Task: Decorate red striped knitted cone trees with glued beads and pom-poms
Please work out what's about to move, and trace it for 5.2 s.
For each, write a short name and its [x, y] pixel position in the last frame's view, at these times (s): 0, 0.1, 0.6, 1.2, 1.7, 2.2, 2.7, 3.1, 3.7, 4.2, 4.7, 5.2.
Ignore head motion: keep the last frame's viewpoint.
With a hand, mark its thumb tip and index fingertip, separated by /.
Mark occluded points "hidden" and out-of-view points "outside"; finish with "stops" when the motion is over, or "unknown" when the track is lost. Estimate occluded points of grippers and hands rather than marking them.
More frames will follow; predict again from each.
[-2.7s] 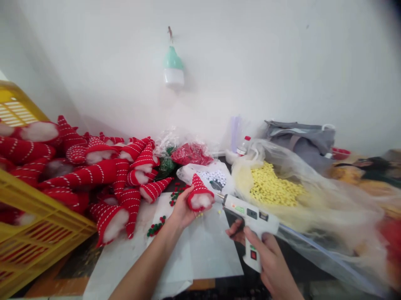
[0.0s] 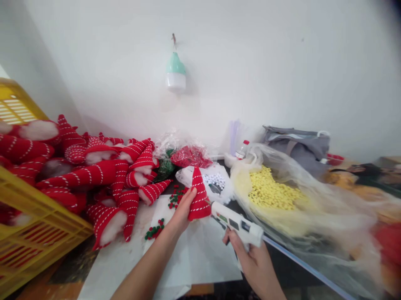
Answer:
white hot glue gun: [237, 225] [236, 225] [235, 226] [242, 222] [240, 223] [249, 225] [226, 233] [226, 233] [231, 226] [230, 225] [242, 224] [239, 222]
right hand: [231, 233]/[226, 243] [229, 233]/[225, 243] [229, 234]/[228, 248] [237, 225]/[229, 242] [236, 228]/[232, 251] [239, 233]/[230, 227] [220, 245]/[219, 235] [220, 246]/[220, 235] [225, 234]/[219, 236] [223, 233]/[218, 237] [233, 230]/[225, 230] [234, 227]/[228, 243]

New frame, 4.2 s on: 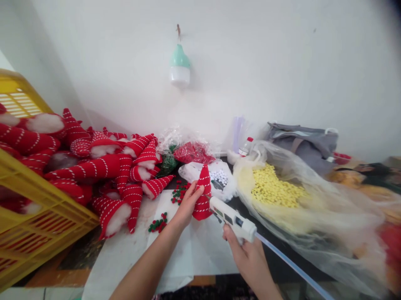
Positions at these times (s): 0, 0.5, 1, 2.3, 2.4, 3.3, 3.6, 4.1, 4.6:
red striped knitted cone tree: [204, 195] [202, 195] [202, 197] [205, 199] [205, 199] [206, 201] [202, 197] [179, 180] [177, 185]
white hot glue gun: [232, 220] [251, 222] [258, 218] [254, 215] [254, 214] [260, 208] [259, 213] [233, 232] [214, 227]
left hand: [204, 186]/[201, 179] [200, 184]/[200, 179] [198, 184]/[206, 185] [203, 188]/[205, 183] [203, 188]/[204, 182] [205, 190]/[205, 183] [200, 186]/[201, 181] [175, 171]/[178, 169] [173, 177]/[177, 174]
right hand: [226, 227]/[220, 231] [236, 224]/[227, 225] [236, 222]/[230, 237] [231, 222]/[226, 231] [232, 222]/[226, 232] [232, 215]/[229, 226] [236, 214]/[230, 223] [229, 234]/[242, 255] [208, 212]/[200, 215]

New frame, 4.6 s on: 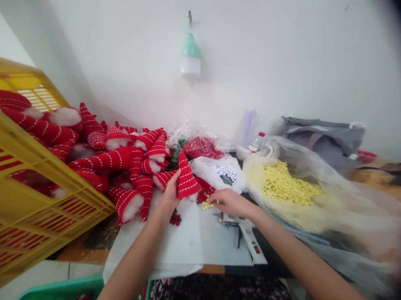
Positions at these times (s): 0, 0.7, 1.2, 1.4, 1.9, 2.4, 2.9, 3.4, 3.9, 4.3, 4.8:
red striped knitted cone tree: [187, 178] [188, 179] [192, 182] [191, 182] [192, 182] [191, 180] [193, 184] [194, 184] [194, 184] [186, 179] [187, 179]
small yellow beads: [207, 204] [212, 188] [202, 182] [199, 183] [197, 186] [198, 183] [199, 181] [200, 173] hidden hidden hidden
left hand: [183, 170]/[186, 168] [184, 171]/[189, 171] [190, 173]/[194, 172] [189, 172]/[194, 171] [192, 175]/[190, 171] [193, 175]/[191, 174] [192, 175]/[191, 171] [194, 176]/[195, 171] [193, 175]/[192, 171] [184, 171]/[186, 170] [185, 171]/[188, 170]
right hand: [217, 205]/[209, 208] [212, 191]/[210, 193] [205, 183]/[200, 184] [204, 184]/[199, 186] [198, 186]/[192, 187] [193, 191]/[190, 194] [200, 181]/[194, 179] [201, 174]/[197, 173] [206, 173]/[200, 166] [214, 197]/[209, 202] [229, 174]/[224, 172]

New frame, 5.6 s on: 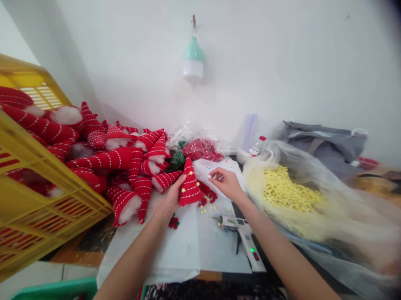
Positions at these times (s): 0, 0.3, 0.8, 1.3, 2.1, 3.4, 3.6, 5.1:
left hand: [188, 176]/[191, 175] [190, 177]/[192, 174] [180, 173]/[184, 171] [182, 175]/[186, 172] [185, 175]/[189, 173] [185, 174]/[188, 173] [182, 173]/[185, 172] [184, 178]/[188, 180]
right hand: [210, 178]/[209, 177] [194, 190]/[190, 192] [208, 200]/[203, 203] [210, 192]/[206, 189] [199, 183]/[193, 184] [210, 185]/[206, 186] [212, 194]/[205, 197] [195, 181]/[198, 181]

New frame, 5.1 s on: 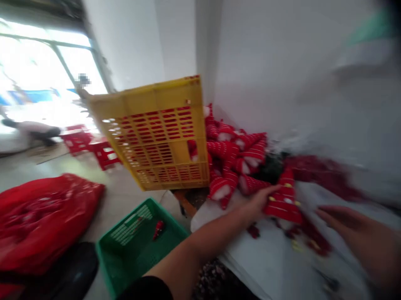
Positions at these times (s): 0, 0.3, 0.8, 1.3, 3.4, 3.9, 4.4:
red striped knitted cone tree: [284, 199] [283, 197] [282, 197] [275, 190] [140, 265] hidden hidden
left hand: [281, 190]/[286, 195] [281, 187]/[291, 191] [283, 186]/[288, 188] [275, 180]/[281, 181] unknown
right hand: [306, 201]/[307, 205] [311, 198]/[314, 200] [315, 197]/[307, 197] [292, 232]/[283, 234] unknown

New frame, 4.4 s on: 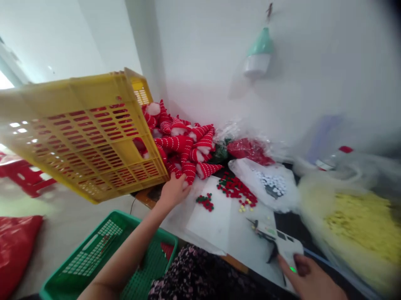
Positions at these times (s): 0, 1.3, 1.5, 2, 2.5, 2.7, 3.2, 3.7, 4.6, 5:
white hot glue gun: [280, 239] [300, 236] [288, 231] [280, 230] [280, 231] [280, 230] [279, 230] [296, 227] [285, 225] [283, 225]
red striped knitted cone tree: [177, 173] [245, 184] [246, 186] stops
left hand: [188, 186]/[184, 178] [251, 180]/[246, 172] [252, 183]/[246, 173] [253, 184]/[248, 173] [253, 183]/[246, 172] [252, 183]/[246, 171] [251, 182]/[246, 172] [247, 177]/[243, 172] [249, 180]/[246, 172] [247, 178]/[240, 170]
right hand: [281, 256]/[291, 264] [287, 240]/[273, 244] [279, 238]/[268, 246] [273, 237]/[267, 248] [273, 238]/[268, 249] [273, 238]/[270, 251] [272, 238]/[267, 239] [286, 228]/[274, 235] [275, 224]/[275, 246] [273, 225]/[272, 243]

